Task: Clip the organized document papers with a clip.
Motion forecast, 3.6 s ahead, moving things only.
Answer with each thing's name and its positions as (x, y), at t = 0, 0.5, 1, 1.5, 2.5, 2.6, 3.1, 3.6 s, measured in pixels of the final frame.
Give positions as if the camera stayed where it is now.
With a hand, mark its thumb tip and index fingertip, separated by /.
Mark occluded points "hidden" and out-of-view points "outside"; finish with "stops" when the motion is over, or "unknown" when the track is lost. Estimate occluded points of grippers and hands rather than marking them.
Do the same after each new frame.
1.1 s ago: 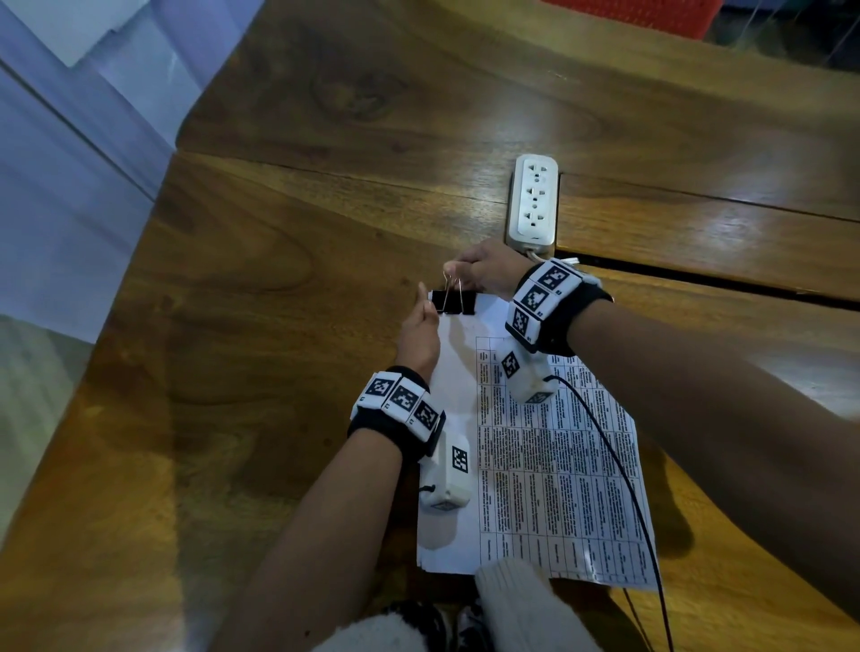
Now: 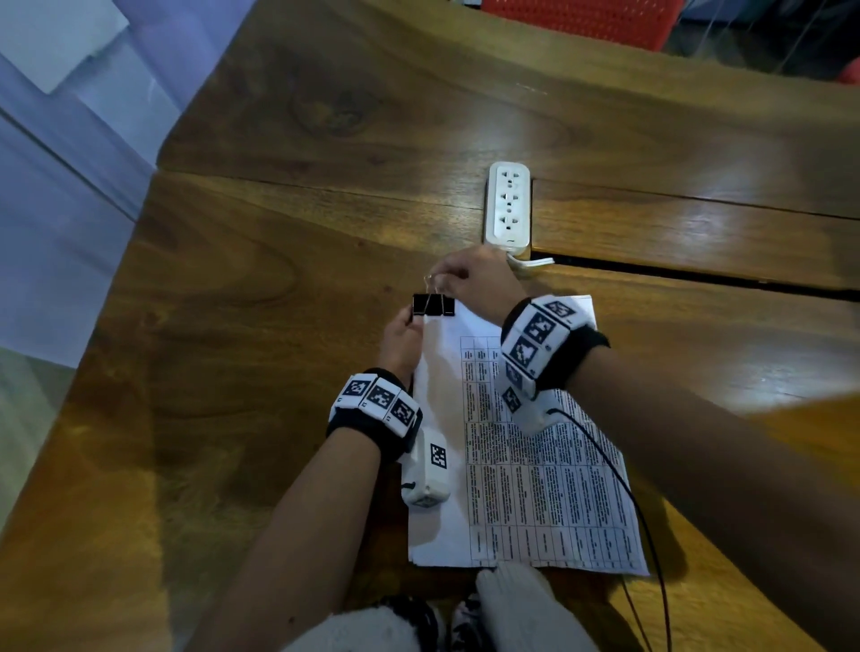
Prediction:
stack of printed papers: (517, 430) (520, 431) (528, 436) (543, 451) (409, 415) (352, 426) (209, 506) (166, 535)
black binder clip: (433, 304) (441, 303) (465, 298) (492, 294) (307, 294) (246, 300) (102, 392) (56, 410)
left hand: (424, 318)/(436, 307) (447, 326)/(441, 304) (504, 321)/(462, 288) (488, 353)/(475, 379) (323, 370)/(315, 355) (261, 371)/(247, 355) (116, 459)/(88, 458) (67, 475)/(39, 464)
right hand: (436, 272)/(430, 274) (487, 326)/(477, 283) (517, 313)/(509, 305) (583, 316)/(623, 335) (497, 360)/(485, 342) (436, 372)/(417, 371) (273, 463)/(287, 448) (230, 493)/(239, 517)

